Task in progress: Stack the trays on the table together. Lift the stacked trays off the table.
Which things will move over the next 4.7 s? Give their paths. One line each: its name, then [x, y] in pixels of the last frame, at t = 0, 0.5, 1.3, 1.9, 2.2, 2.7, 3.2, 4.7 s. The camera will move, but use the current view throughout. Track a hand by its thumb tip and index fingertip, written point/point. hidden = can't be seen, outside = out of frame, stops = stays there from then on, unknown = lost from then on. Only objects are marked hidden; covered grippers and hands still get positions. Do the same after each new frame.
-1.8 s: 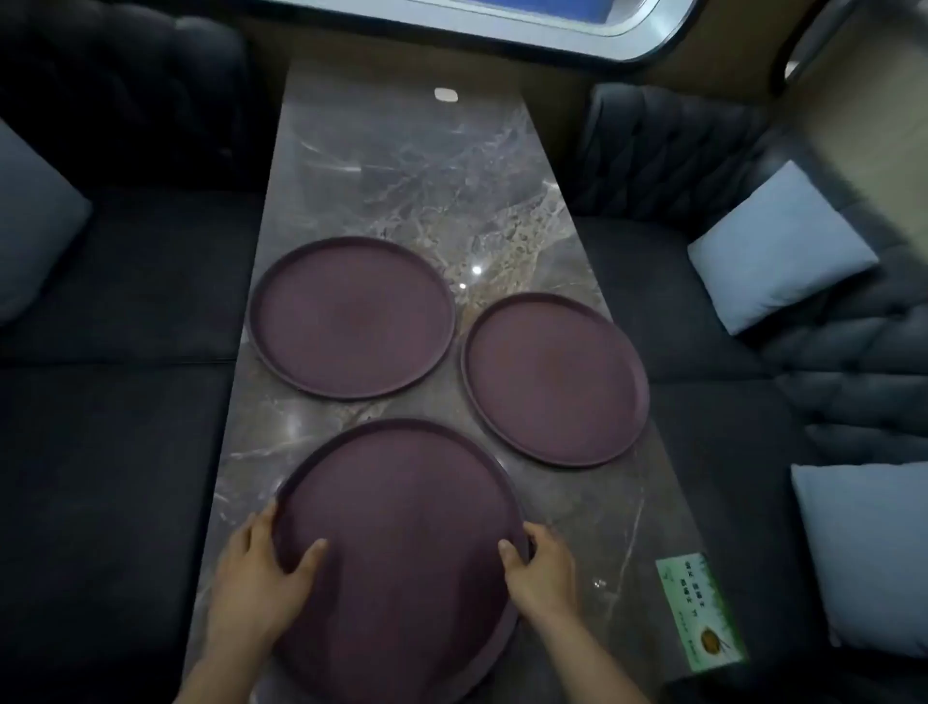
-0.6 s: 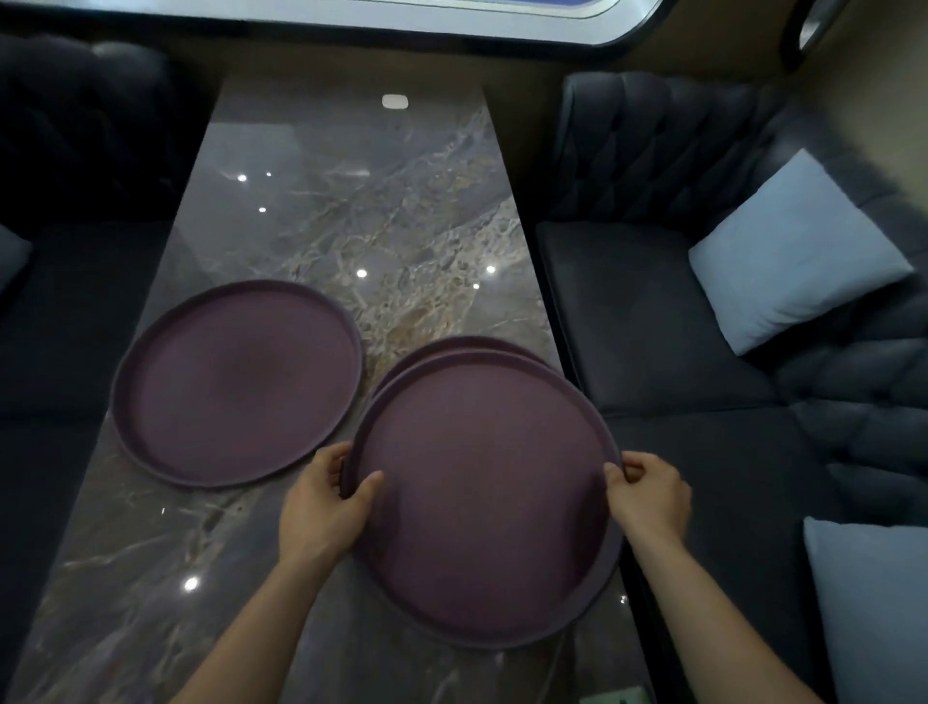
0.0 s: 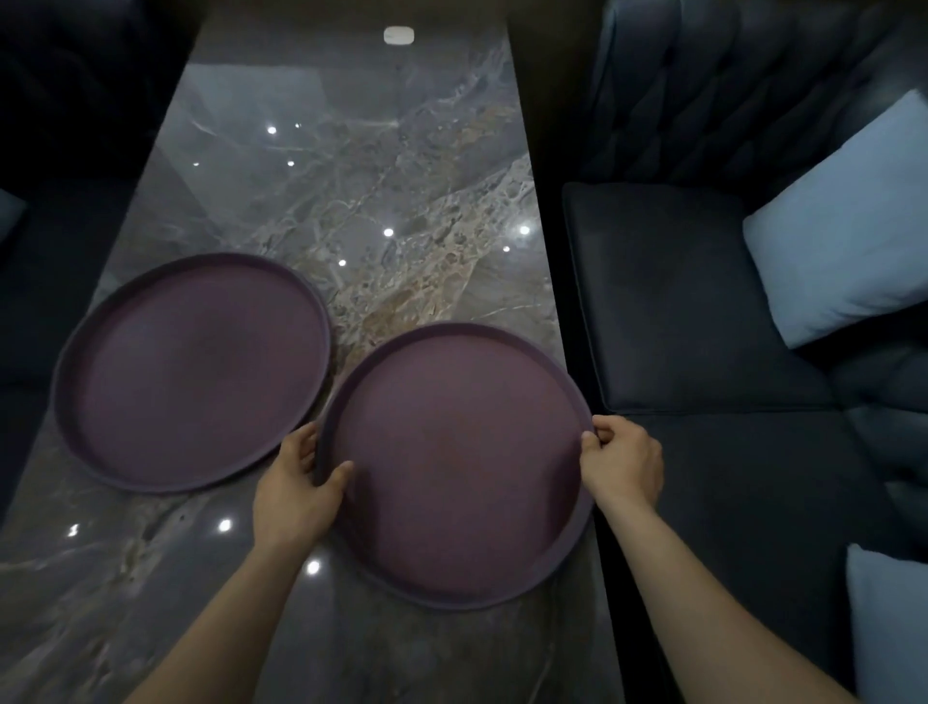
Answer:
round purple tray: [455, 464] [447, 504] [228, 679] [228, 644] [228, 644] [228, 644] hidden hidden
round purple tray: [193, 372] [193, 372] [193, 372] [193, 372] [187, 368] [188, 383] [222, 637] [221, 676]
left hand: [354, 467]/[316, 429] [321, 501]/[304, 485] [63, 678]/[52, 657] [15, 462]/[34, 466] [72, 401]/[67, 398] [35, 446]/[6, 400] [39, 653]/[37, 598] [29, 677]/[41, 646]
right hand: [589, 430]/[594, 416] [584, 475]/[594, 464] [395, 648]/[398, 650] [357, 462]/[367, 467] [277, 360]/[327, 350] [310, 376]/[337, 370] [377, 667]/[378, 675] [378, 699]/[398, 691]

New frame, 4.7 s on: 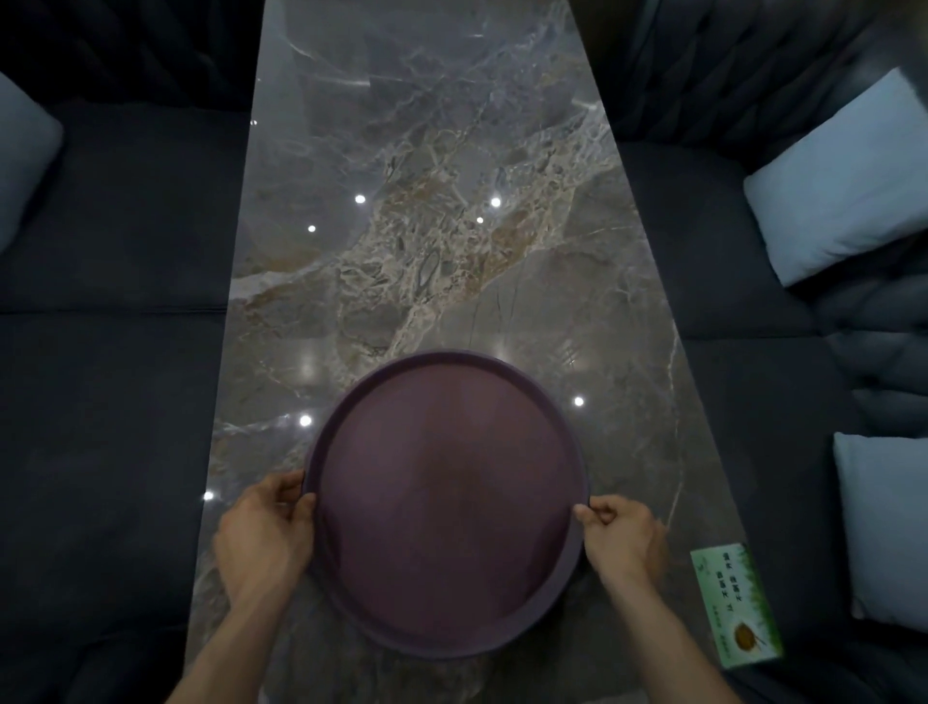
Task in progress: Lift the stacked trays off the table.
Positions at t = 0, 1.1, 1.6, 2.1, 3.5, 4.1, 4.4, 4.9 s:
round purple tray: [445, 501] [449, 500] [490, 275] hidden hidden hidden hidden hidden
left hand: [309, 496]/[305, 477] [325, 493]/[310, 472] [278, 243]/[247, 204] unknown
right hand: [578, 504]/[587, 501] [575, 494]/[577, 480] [699, 254]/[708, 237] unknown

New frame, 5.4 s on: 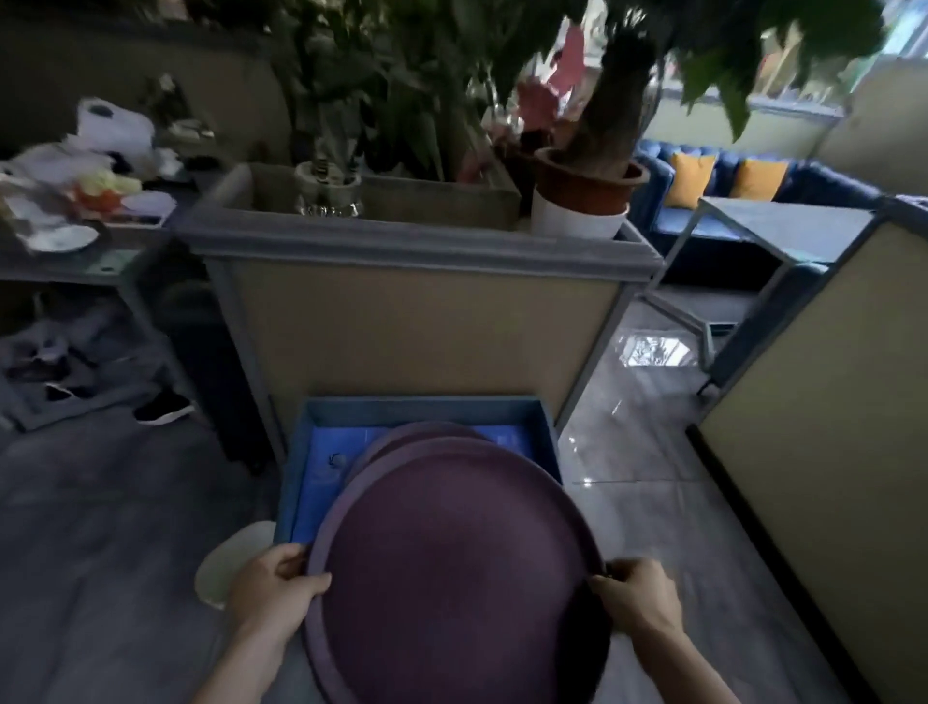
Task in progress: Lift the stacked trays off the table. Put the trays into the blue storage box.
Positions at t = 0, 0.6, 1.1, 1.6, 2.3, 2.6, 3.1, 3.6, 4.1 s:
round purple tray: [457, 584] [441, 525] [439, 506] stops
left hand: [332, 574]/[313, 551] [349, 513]/[332, 500] [358, 503]/[343, 496] [356, 501]/[347, 497] [352, 505]/[339, 492] [350, 506]/[338, 494] [424, 524]/[388, 472] stops
right hand: [590, 587]/[593, 598] [539, 514]/[541, 524] [524, 490]/[525, 499] [523, 500]/[526, 494] [525, 510]/[524, 501] [526, 509]/[525, 501] [456, 515]/[495, 474] stops

